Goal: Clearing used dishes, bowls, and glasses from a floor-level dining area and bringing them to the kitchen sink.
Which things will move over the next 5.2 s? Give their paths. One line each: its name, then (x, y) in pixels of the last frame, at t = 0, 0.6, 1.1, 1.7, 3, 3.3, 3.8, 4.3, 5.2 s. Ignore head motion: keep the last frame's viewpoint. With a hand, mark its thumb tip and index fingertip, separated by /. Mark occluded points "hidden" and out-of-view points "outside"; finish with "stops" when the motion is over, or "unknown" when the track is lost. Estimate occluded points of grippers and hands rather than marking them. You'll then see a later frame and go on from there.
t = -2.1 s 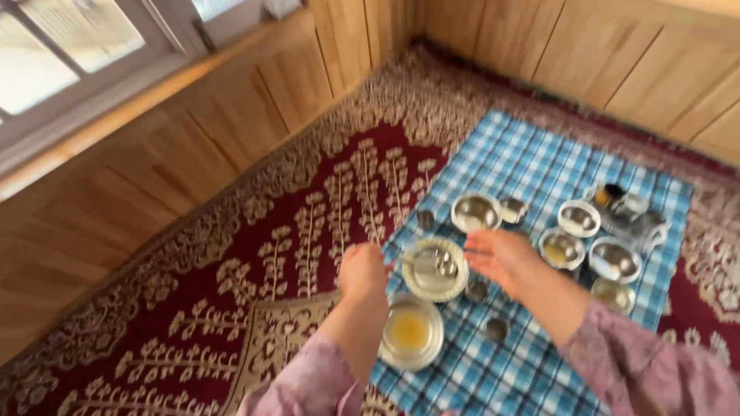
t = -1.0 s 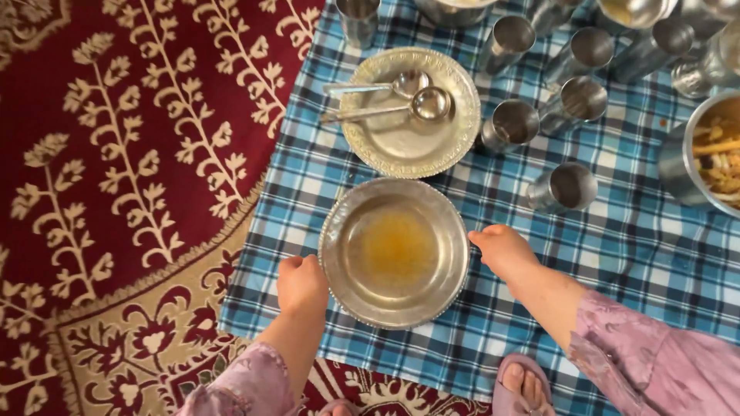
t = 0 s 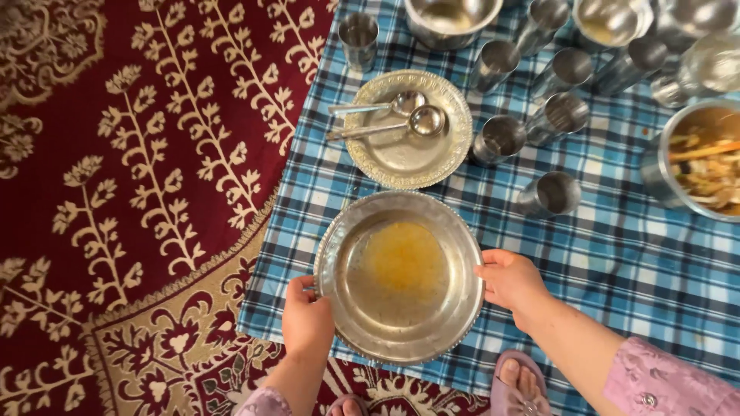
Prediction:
steel plate with beaded rim: (399, 277) (486, 250) hidden hidden hidden hidden hidden hidden hidden
left hand: (326, 300)/(316, 283) (323, 256)/(305, 218) unknown
right hand: (477, 268)/(472, 261) (652, 262)/(629, 248) unknown

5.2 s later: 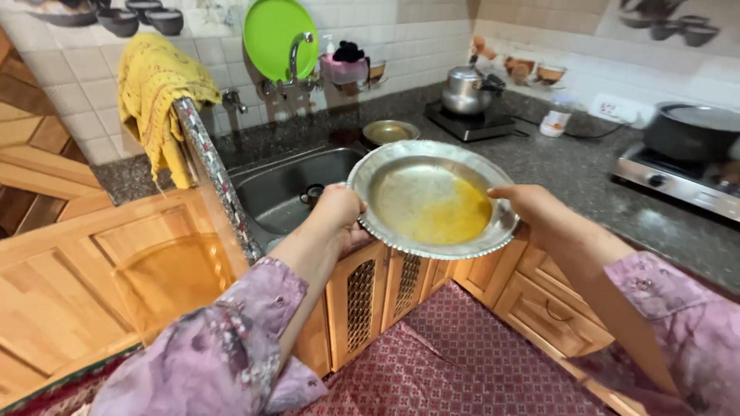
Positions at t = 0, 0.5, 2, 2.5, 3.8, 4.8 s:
steel plate with beaded rim: (432, 199) (413, 161) (346, 179) (373, 142) (394, 138) hidden
left hand: (364, 202)/(370, 191) (367, 166)/(368, 159) (326, 215)/(329, 214) (351, 146)/(348, 147) (374, 148)/(371, 152) (279, 179)/(282, 180)
right hand: (494, 190)/(490, 197) (459, 158)/(453, 163) (364, 146)/(362, 151) (394, 138)/(392, 142) (414, 129)/(413, 131) (292, 151)/(284, 146)

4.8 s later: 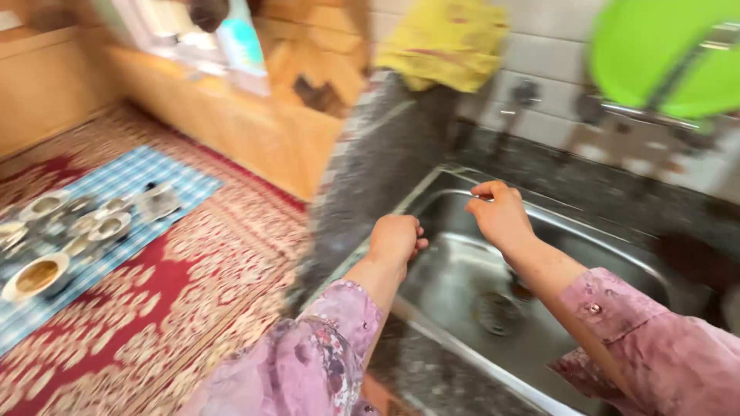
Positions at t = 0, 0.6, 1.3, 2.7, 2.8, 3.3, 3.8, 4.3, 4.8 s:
left hand: (415, 222)/(420, 228) outside outside outside outside outside outside outside outside
right hand: (469, 207)/(477, 192) (33, 269)/(42, 261) outside outside outside outside outside outside outside

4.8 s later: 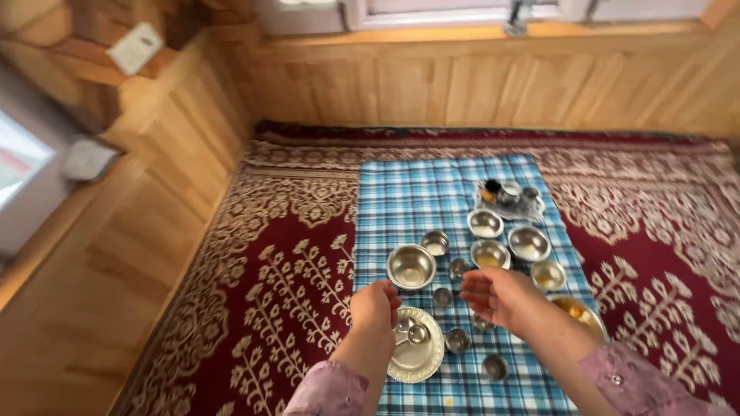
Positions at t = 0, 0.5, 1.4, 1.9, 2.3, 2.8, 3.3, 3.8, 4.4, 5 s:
silver plate with ornate embossed rim: (412, 344) (412, 344) (409, 340) (415, 345) (411, 340) (410, 338) (407, 351) (446, 306) (580, 283) outside
pair of steel ladles: (408, 334) (408, 334) (409, 338) (421, 328) (410, 274) (418, 278) (418, 268) (418, 268) hidden hidden
left hand: (385, 289)/(391, 281) (380, 268)/(387, 268) (384, 345)/(380, 345) (379, 353)/(375, 355) (383, 348)/(379, 350) (387, 343)/(382, 342) (379, 356)/(373, 355) (407, 305)/(404, 300) (522, 252)/(522, 250) outside
right hand: (482, 270)/(466, 278) (432, 285)/(426, 289) (392, 338)/(391, 344) (412, 347)/(407, 354) (410, 281)/(410, 283) (419, 290)/(418, 293) (443, 335)/(454, 332) (495, 318)/(497, 314) (669, 331)/(668, 325) outside

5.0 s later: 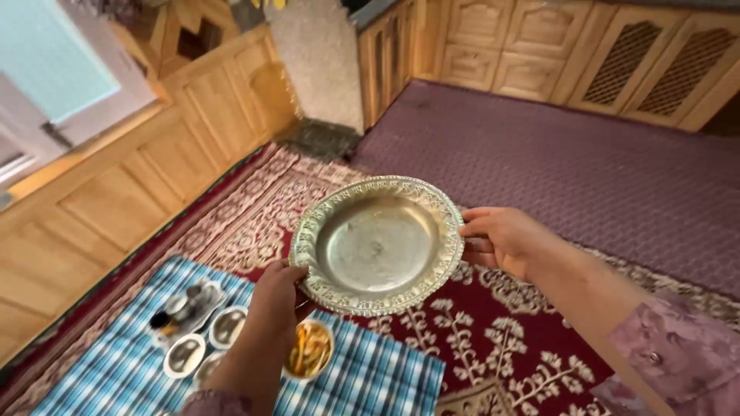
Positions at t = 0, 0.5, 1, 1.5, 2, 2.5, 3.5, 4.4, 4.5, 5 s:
silver plate with ornate embossed rim: (377, 245) (438, 84) outside outside outside outside outside outside outside outside
left hand: (302, 266)/(305, 265) (367, 87)/(377, 90) outside outside outside outside outside outside outside outside
right hand: (464, 227)/(459, 218) (516, 82)/(511, 83) outside outside outside outside outside outside outside outside

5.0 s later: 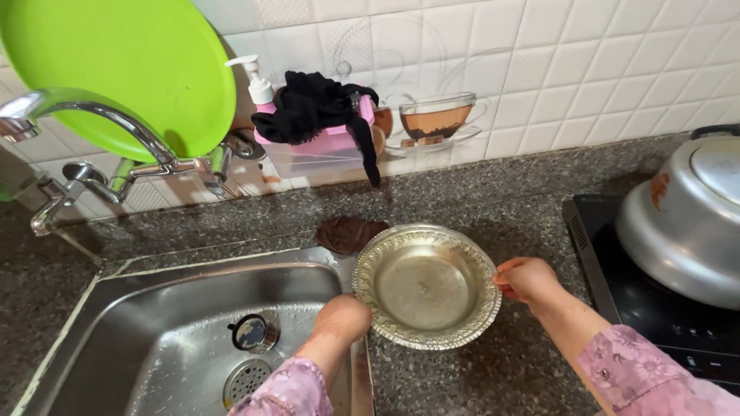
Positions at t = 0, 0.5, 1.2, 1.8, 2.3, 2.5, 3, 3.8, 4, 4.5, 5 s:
silver plate with ornate embossed rim: (427, 285) (420, 284) (376, 328) hidden hidden hidden hidden hidden hidden hidden hidden
left hand: (358, 314)/(356, 312) (366, 320)/(367, 330) (178, 365)/(191, 361) outside unknown
right hand: (495, 277)/(496, 273) (487, 274)/(493, 272) (238, 277)/(247, 288) outside unknown

